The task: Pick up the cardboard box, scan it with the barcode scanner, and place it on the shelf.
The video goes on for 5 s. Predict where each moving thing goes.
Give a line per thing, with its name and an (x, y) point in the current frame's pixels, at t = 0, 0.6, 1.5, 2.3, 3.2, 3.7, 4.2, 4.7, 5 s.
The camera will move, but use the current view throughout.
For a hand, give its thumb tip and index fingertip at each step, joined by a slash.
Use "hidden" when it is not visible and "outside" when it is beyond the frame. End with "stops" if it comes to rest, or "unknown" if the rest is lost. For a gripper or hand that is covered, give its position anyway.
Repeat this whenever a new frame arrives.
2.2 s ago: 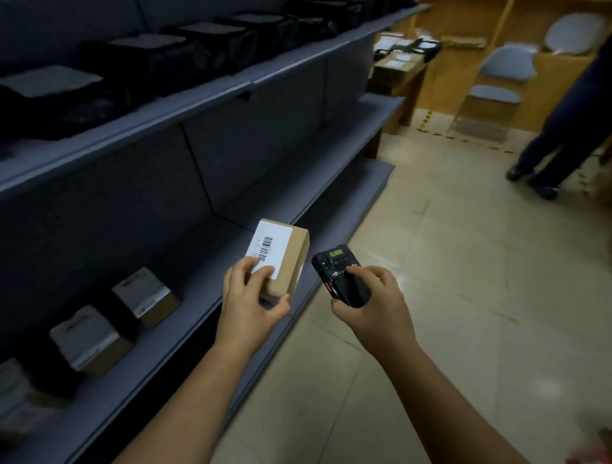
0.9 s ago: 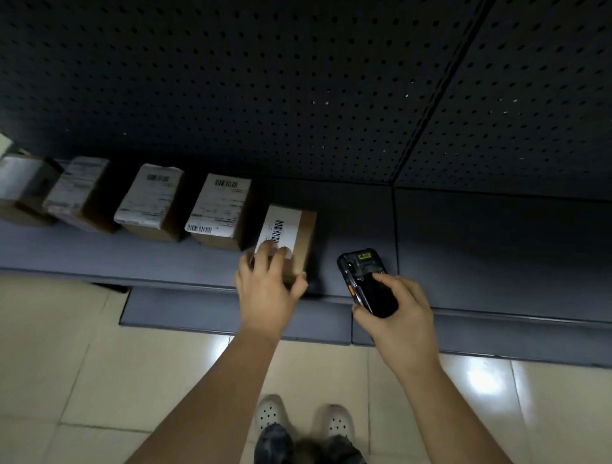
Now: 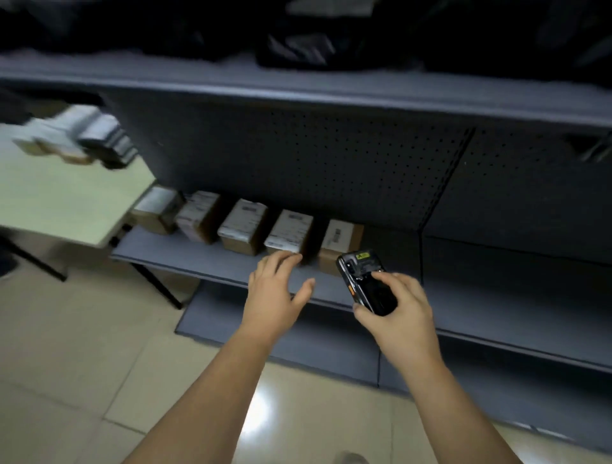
black handheld barcode scanner: (366, 281) outside outside outside (7, 107) outside outside outside outside
small cardboard box with white shipping label: (33, 138) (33, 138) (33, 138) (33, 138) (35, 129) outside outside outside outside
left hand: (311, 276)/(298, 256) outside outside outside (32, 136)/(34, 129) outside outside outside outside
right hand: (355, 309)/(369, 276) outside outside outside outside/(12, 105) outside outside outside outside

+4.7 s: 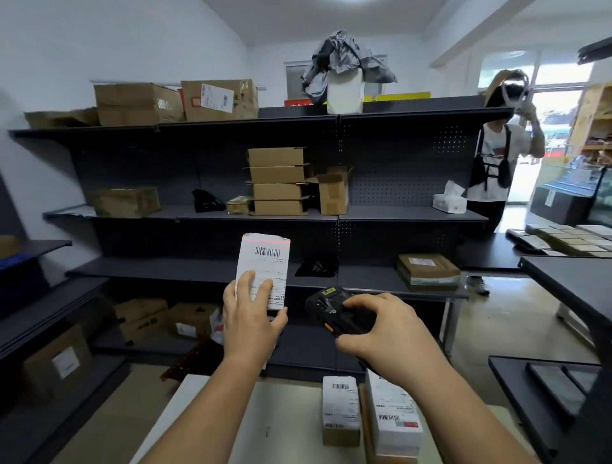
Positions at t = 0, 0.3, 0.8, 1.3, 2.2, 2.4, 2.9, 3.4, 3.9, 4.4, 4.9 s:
black handheld barcode scanner: (339, 314) (343, 317) (377, 326) outside hidden hidden hidden hidden outside outside outside
small cardboard box with white shipping label: (263, 271) (264, 264) (301, 292) outside hidden hidden hidden hidden outside outside outside
left hand: (282, 314)/(269, 287) (281, 308)/(268, 281) (312, 335)/(300, 304) outside unknown
right hand: (339, 338)/(339, 300) (344, 341)/(343, 302) (373, 352)/(378, 314) outside unknown

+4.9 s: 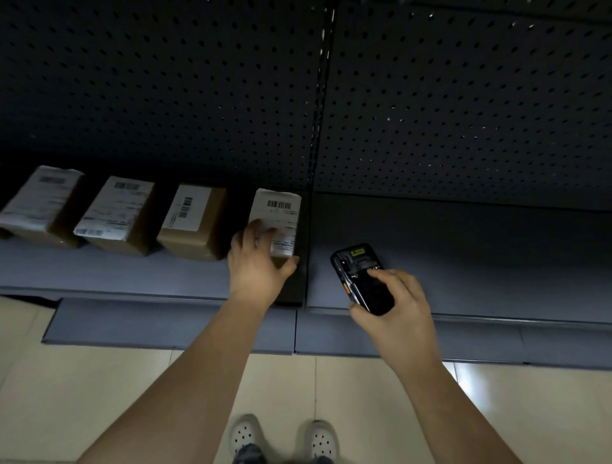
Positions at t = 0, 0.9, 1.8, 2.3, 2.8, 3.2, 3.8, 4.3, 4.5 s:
black handheld barcode scanner: (362, 278) hidden hidden hidden outside outside outside outside hidden

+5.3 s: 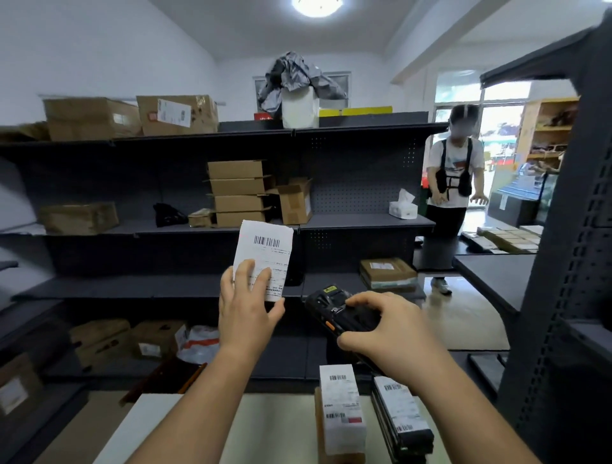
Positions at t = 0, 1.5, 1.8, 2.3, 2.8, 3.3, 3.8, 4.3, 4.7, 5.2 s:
black handheld barcode scanner: (342, 314) hidden hidden hidden hidden outside outside outside outside outside
small cardboard box with white shipping label: (263, 260) hidden hidden hidden hidden outside outside outside outside outside

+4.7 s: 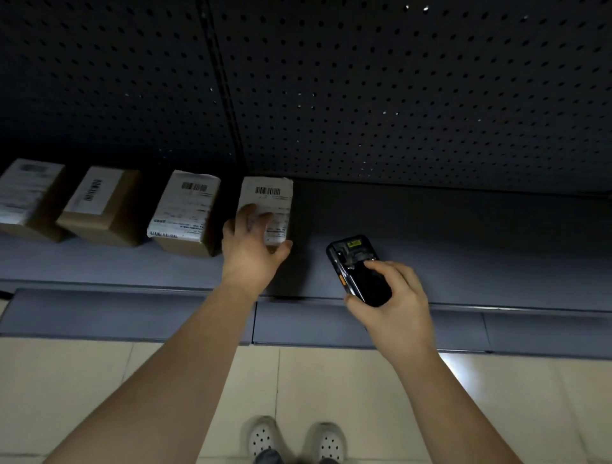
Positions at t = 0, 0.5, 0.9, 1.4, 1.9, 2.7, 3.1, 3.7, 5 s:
black handheld barcode scanner: (359, 271) (214, 322) hidden hidden hidden hidden outside outside hidden
left hand: (287, 243)/(269, 215) (51, 356)/(22, 303) unknown
right hand: (350, 300)/(363, 265) (207, 391)/(216, 311) unknown

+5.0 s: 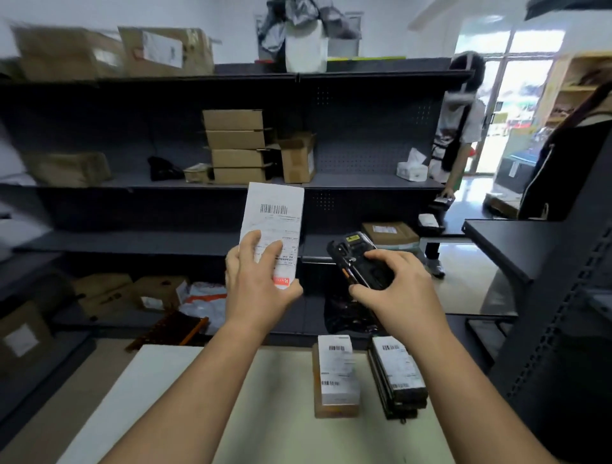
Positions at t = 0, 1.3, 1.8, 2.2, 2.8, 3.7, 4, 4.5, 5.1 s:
black handheld barcode scanner: (361, 262) (348, 279) (349, 279) (600, 394) hidden hidden hidden hidden outside
white box with red-marked shipping label: (273, 234) (250, 226) (258, 249) (423, 279) hidden hidden hidden outside outside
left hand: (295, 283)/(279, 246) (279, 277)/(264, 241) (276, 305)/(263, 263) (424, 375)/(422, 309) unknown
right hand: (354, 286)/(364, 251) (352, 306)/(349, 265) (343, 308)/(352, 269) (541, 426)/(609, 387) unknown

